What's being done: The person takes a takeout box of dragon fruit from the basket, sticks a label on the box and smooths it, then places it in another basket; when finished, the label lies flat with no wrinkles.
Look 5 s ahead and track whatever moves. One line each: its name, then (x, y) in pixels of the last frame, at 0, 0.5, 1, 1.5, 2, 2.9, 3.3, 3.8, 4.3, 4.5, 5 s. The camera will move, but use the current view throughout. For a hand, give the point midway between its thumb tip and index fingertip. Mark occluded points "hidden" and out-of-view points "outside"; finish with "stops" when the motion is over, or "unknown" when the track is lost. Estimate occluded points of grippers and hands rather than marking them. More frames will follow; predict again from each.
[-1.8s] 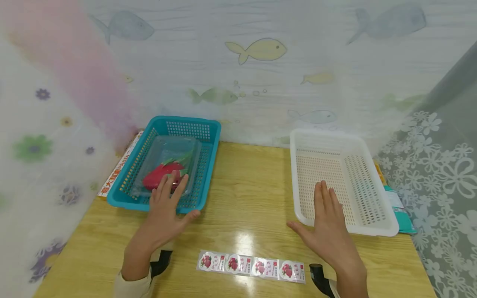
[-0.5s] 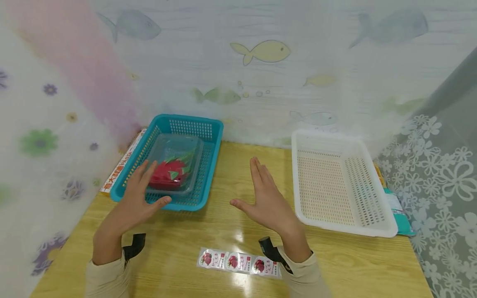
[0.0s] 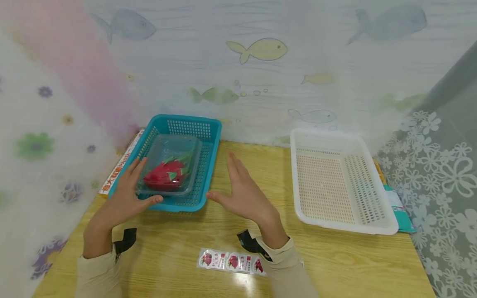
left hand: (152, 177) (149, 169) (149, 164) (150, 161) (155, 161) (159, 160) (160, 161) (162, 163) stops
right hand: (215, 171) (196, 164) (180, 157) (178, 153) (176, 152) (177, 154) stops

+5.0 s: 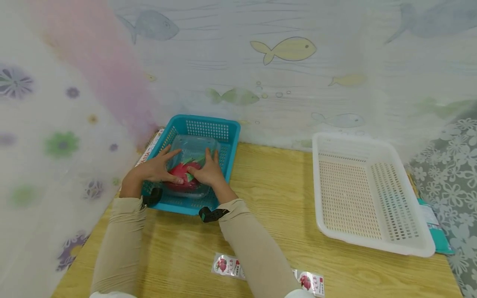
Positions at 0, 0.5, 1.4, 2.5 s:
clear plastic box with dragon fruit: (190, 166) (190, 166) (188, 165) (187, 156)

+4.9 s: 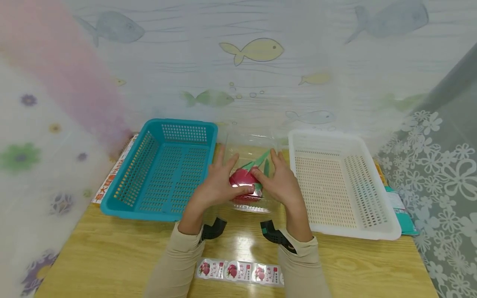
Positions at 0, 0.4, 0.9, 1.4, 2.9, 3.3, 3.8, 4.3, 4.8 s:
left hand: (242, 170) (243, 174) (242, 177) (243, 177) (243, 176) (241, 173) (227, 184) (202, 220) (200, 249)
right hand: (260, 159) (260, 164) (259, 166) (258, 167) (259, 168) (259, 170) (262, 179) (266, 199) (279, 224)

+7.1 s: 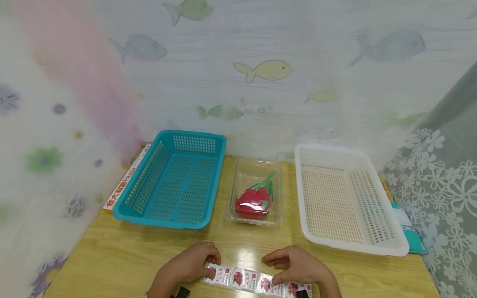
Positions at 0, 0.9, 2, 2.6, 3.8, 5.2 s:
strip of dragon fruit labels: (256, 281) (261, 279) (274, 266) (273, 253) (264, 225) (259, 220)
dragon fruit label sticker: (218, 275) (226, 266) (246, 248) (252, 223) (259, 190) (260, 189)
left hand: (216, 270) (224, 261) (246, 244) (248, 213) (262, 207) (261, 203)
right hand: (266, 268) (263, 273) (262, 267) (264, 251) (257, 222) (268, 206)

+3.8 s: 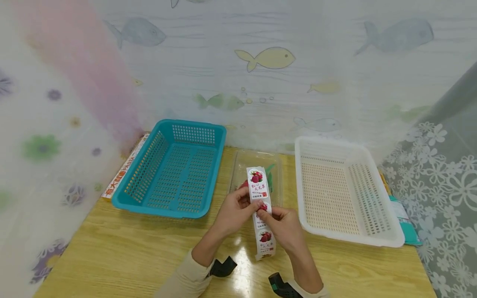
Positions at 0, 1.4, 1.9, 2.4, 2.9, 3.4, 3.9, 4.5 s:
strip of dragon fruit labels: (262, 217) (257, 212) (256, 215) (255, 214) (254, 216) (252, 216) (250, 214) (254, 211)
dragon fruit label sticker: (258, 182) (259, 181) (264, 186) (265, 187) (265, 189) (266, 195) (263, 194) (275, 191)
right hand: (255, 213) (266, 198) (266, 200) (266, 200) (268, 199) (267, 199) (262, 199) (273, 194)

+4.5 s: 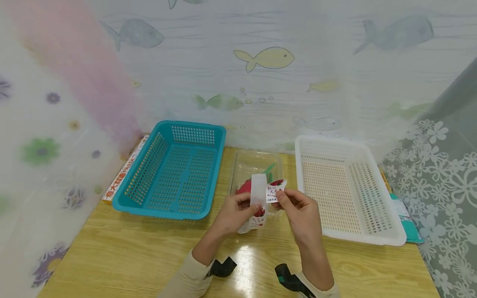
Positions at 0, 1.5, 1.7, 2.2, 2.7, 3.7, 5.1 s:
strip of dragon fruit labels: (256, 212) (250, 267) stops
dragon fruit label sticker: (276, 191) (267, 180) (267, 181) (265, 181) (265, 176) (258, 169) (256, 174)
left hand: (260, 203) (250, 182) (254, 177) (257, 177) (257, 172) (250, 167) (247, 173)
right hand: (274, 194) (268, 185) (266, 187) (264, 188) (268, 177) (261, 170) (261, 174)

